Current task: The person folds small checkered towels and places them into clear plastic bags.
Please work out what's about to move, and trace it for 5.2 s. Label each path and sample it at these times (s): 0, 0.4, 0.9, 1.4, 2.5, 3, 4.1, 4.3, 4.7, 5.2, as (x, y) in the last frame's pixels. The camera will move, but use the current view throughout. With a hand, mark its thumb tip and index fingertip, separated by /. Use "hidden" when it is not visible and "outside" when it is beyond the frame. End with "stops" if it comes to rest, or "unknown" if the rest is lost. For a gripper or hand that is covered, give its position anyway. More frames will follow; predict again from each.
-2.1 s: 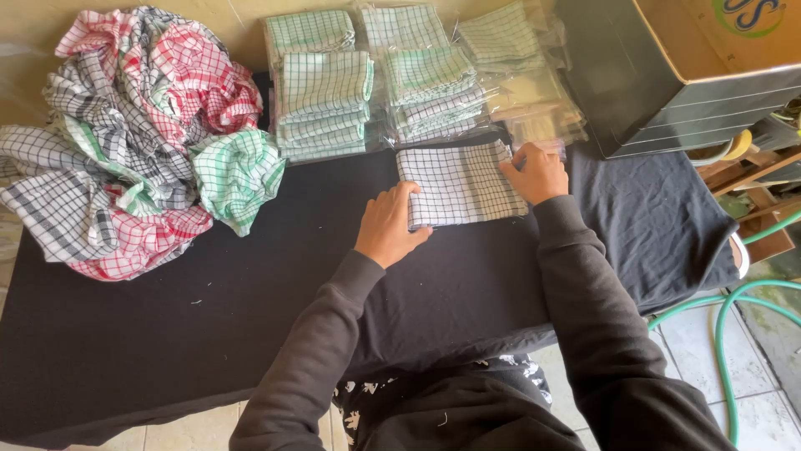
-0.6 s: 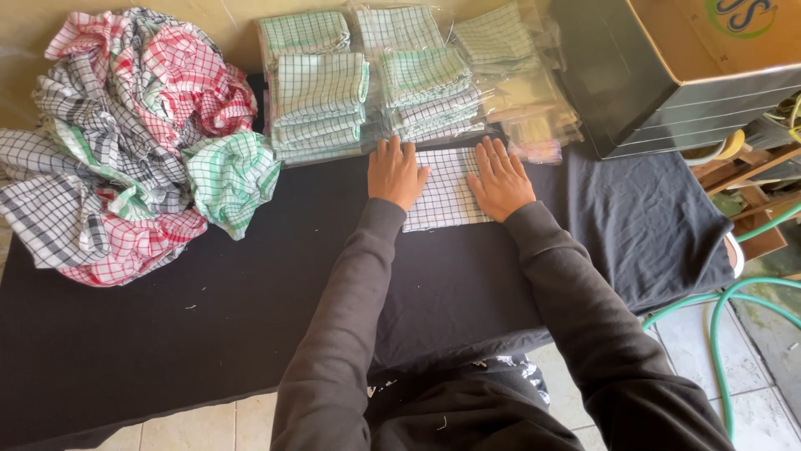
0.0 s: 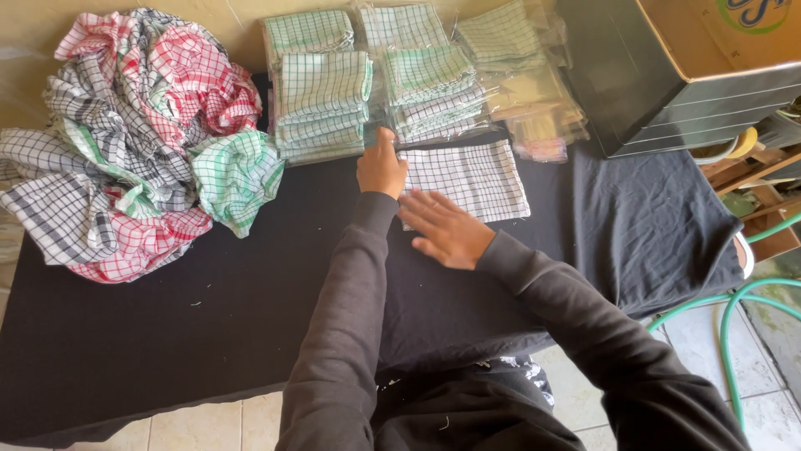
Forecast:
white towel with black checks: (464, 184) (462, 184) (433, 186) (445, 186) (458, 180) stops
left hand: (401, 160)/(389, 138) (417, 161)/(392, 134) (390, 178)/(377, 146) (395, 184)/(381, 143) (441, 221)/(449, 201) (445, 224)/(451, 212) (457, 209)/(456, 182) (447, 201)/(444, 181) (449, 204)/(444, 188) (451, 207)/(446, 192)
right hand: (412, 244)/(397, 211) (443, 209)/(430, 184) (456, 174)/(451, 145) (417, 156)/(402, 146) (470, 157)/(483, 152) (464, 163)/(485, 151) (507, 132)/(496, 128) (541, 126)/(546, 110) (551, 132)/(549, 128) (565, 113)/(565, 123)

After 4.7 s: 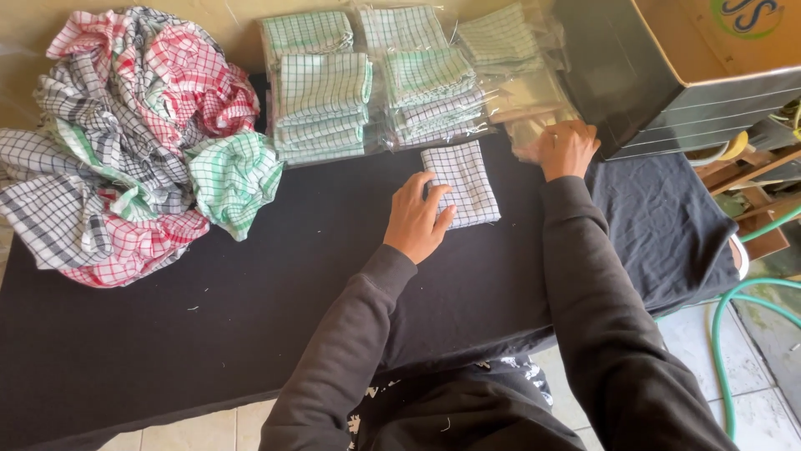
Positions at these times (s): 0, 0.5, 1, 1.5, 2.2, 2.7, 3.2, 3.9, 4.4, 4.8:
clear plastic bag: hidden (541, 131) (541, 129) (550, 131) (508, 120) (415, 179) (398, 208) (400, 206) (398, 194) (395, 186)
clear plastic bag: hidden hidden hidden (553, 131) (514, 118) (453, 145) (571, 89) (563, 102) (568, 109) (568, 109)
left hand: (452, 208)/(447, 191) (454, 211)/(449, 195) (454, 214)/(449, 197) (453, 214)/(448, 199) (420, 180)/(406, 146) (389, 160)/(391, 174) (367, 160)/(373, 174) (369, 159)/(373, 160) (379, 160)/(383, 151) (390, 162)/(396, 161)
right hand: (550, 136)/(549, 132) (566, 117)/(565, 127) (577, 114)/(574, 121) (597, 113)/(591, 114) (566, 97)/(552, 111) (477, 137)/(476, 149) (593, 127)/(587, 129) (548, 123)/(567, 99) (438, 181)/(437, 180) (432, 182)/(430, 184)

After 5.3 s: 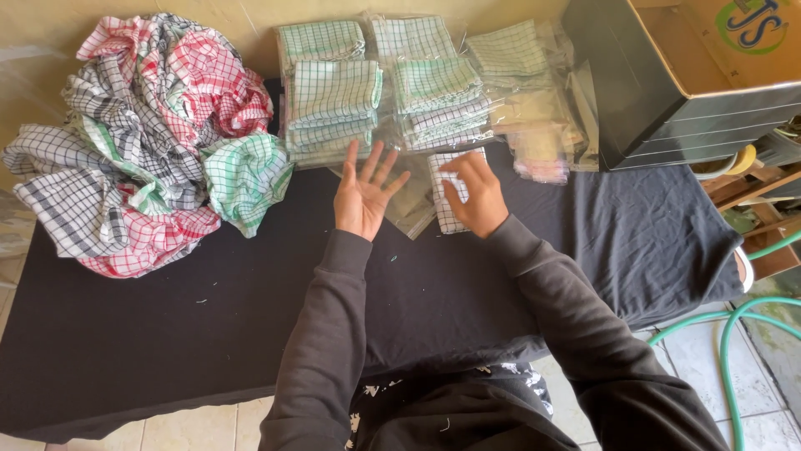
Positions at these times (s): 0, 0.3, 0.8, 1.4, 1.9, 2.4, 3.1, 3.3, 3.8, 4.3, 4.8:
clear plastic bag: (392, 185) (379, 173) (386, 177) (407, 201) (410, 194) (406, 171) (379, 164) (383, 166) (385, 167) (385, 168) (374, 163)
left hand: (345, 160)/(355, 139) (337, 160)/(344, 138) (347, 157)/(360, 137) (372, 161)/(392, 153) (378, 166)/(379, 172) (391, 186)/(384, 138) (354, 151)/(334, 137) (366, 156)/(341, 128) (376, 167)/(349, 122) (373, 167)/(346, 122) (358, 160)/(329, 123)
right hand: (445, 178)/(440, 169) (425, 209)/(407, 183) (442, 194)/(413, 172) (427, 202)/(404, 184) (430, 199)/(410, 171) (420, 204)/(418, 155) (483, 162)/(498, 155) (464, 171)/(493, 167) (459, 172)/(489, 159) (470, 169)/(484, 163) (464, 181)/(457, 168)

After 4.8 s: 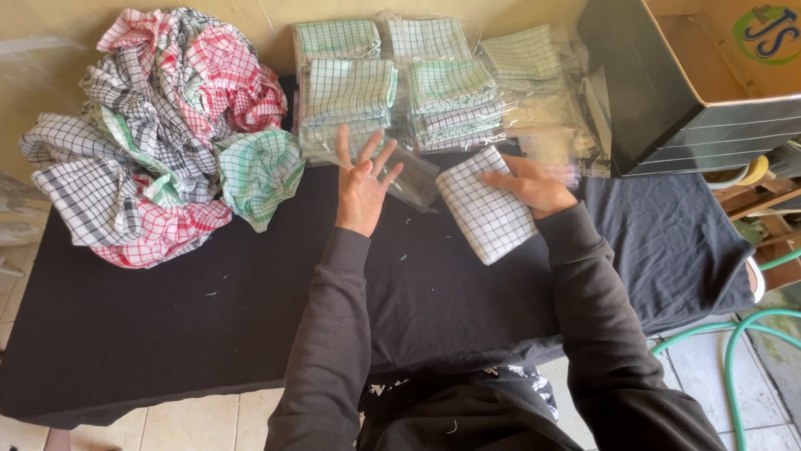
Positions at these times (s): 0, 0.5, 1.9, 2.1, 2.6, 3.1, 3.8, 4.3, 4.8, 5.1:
white towel with black checks: (486, 204) (459, 206) (448, 205) (438, 202) (436, 190) (430, 183) (428, 174) (410, 165) (417, 156) (424, 158)
clear plastic bag: (386, 163) (383, 172) (406, 170) (408, 173) (409, 168) (409, 167) (409, 165) (392, 156) (398, 151) (404, 152)
left hand: (371, 160)/(342, 122) (357, 161)/(365, 128) (427, 178)/(418, 149) (411, 175)/(400, 145) (416, 174)/(410, 145) (417, 166)/(419, 149) (402, 161)/(408, 149) (379, 156)/(392, 145) (385, 155)/(412, 138) (365, 170)/(376, 146)
right hand: (475, 183)/(468, 170) (473, 158)/(455, 165) (458, 172)/(450, 180) (456, 189)/(457, 179) (465, 176)/(469, 167) (460, 179)/(467, 166) (466, 177)/(485, 154) (445, 193)/(424, 175) (461, 179)/(442, 165) (462, 173)/(443, 163)

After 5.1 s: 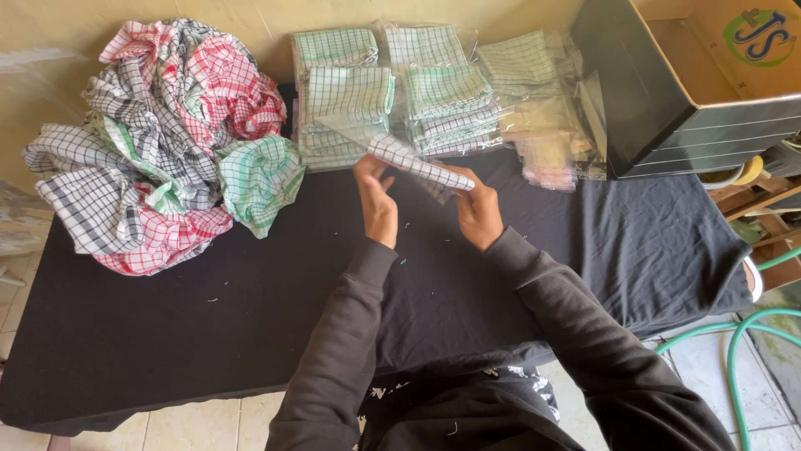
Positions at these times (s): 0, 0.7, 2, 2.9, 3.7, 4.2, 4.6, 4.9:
white towel with black checks: (419, 163) (395, 180) (406, 172) (431, 183) (429, 186) (416, 170) (421, 159) (443, 192)
clear plastic bag: (400, 157) (385, 175) (407, 173) (441, 184) (442, 188) (427, 169) (433, 154) (447, 178)
left hand: (363, 175)/(373, 151) (375, 167)/(397, 154) (390, 158)/(411, 144) (403, 173)/(394, 158) (402, 176)/(396, 181) (396, 168)/(390, 157) (401, 180)/(396, 156) (397, 180)/(425, 165)
right hand: (458, 177)/(440, 167) (435, 196)/(415, 186) (418, 211)/(417, 174) (453, 186)/(447, 176) (460, 190)/(469, 185) (508, 145)/(483, 144) (476, 161)/(487, 132) (482, 154)/(490, 127)

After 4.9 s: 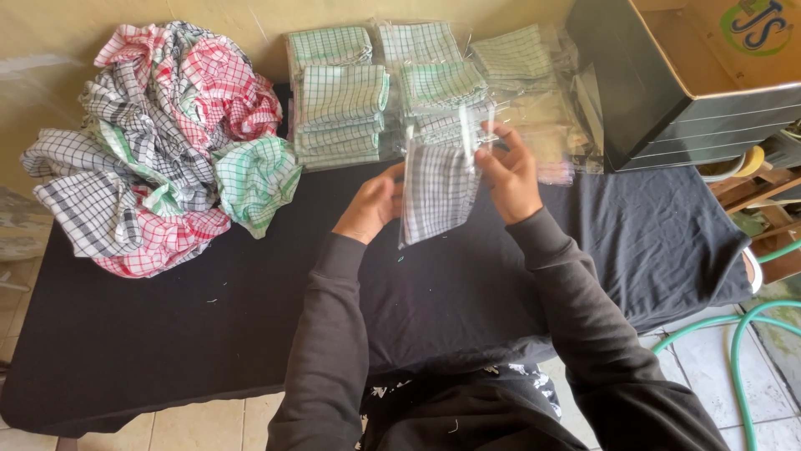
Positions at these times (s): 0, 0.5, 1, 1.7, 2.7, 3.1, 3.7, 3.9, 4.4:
white towel with black checks: (438, 189) (429, 194) (416, 155) (436, 197) (419, 152) (521, 58) (512, 42) stops
clear plastic bag: (442, 175) (433, 181) (426, 155) (442, 198) (428, 146) (539, 50) (524, 37) (518, 44) (518, 44)
left hand: (391, 178)/(420, 162) (413, 175)/(419, 156) (408, 169)/(413, 144) (440, 205)/(430, 177) (390, 156)/(385, 141) (386, 160)/(401, 158) (396, 165)/(409, 166) (398, 167)/(411, 167) (383, 166)/(390, 167)
right hand: (476, 150)/(484, 123) (454, 163)/(460, 159) (480, 145)/(451, 146) (464, 182)/(464, 157) (450, 171)/(445, 169) (545, 75)/(538, 74) (530, 54)/(532, 53) (521, 76)/(518, 64) (523, 133)/(519, 121)

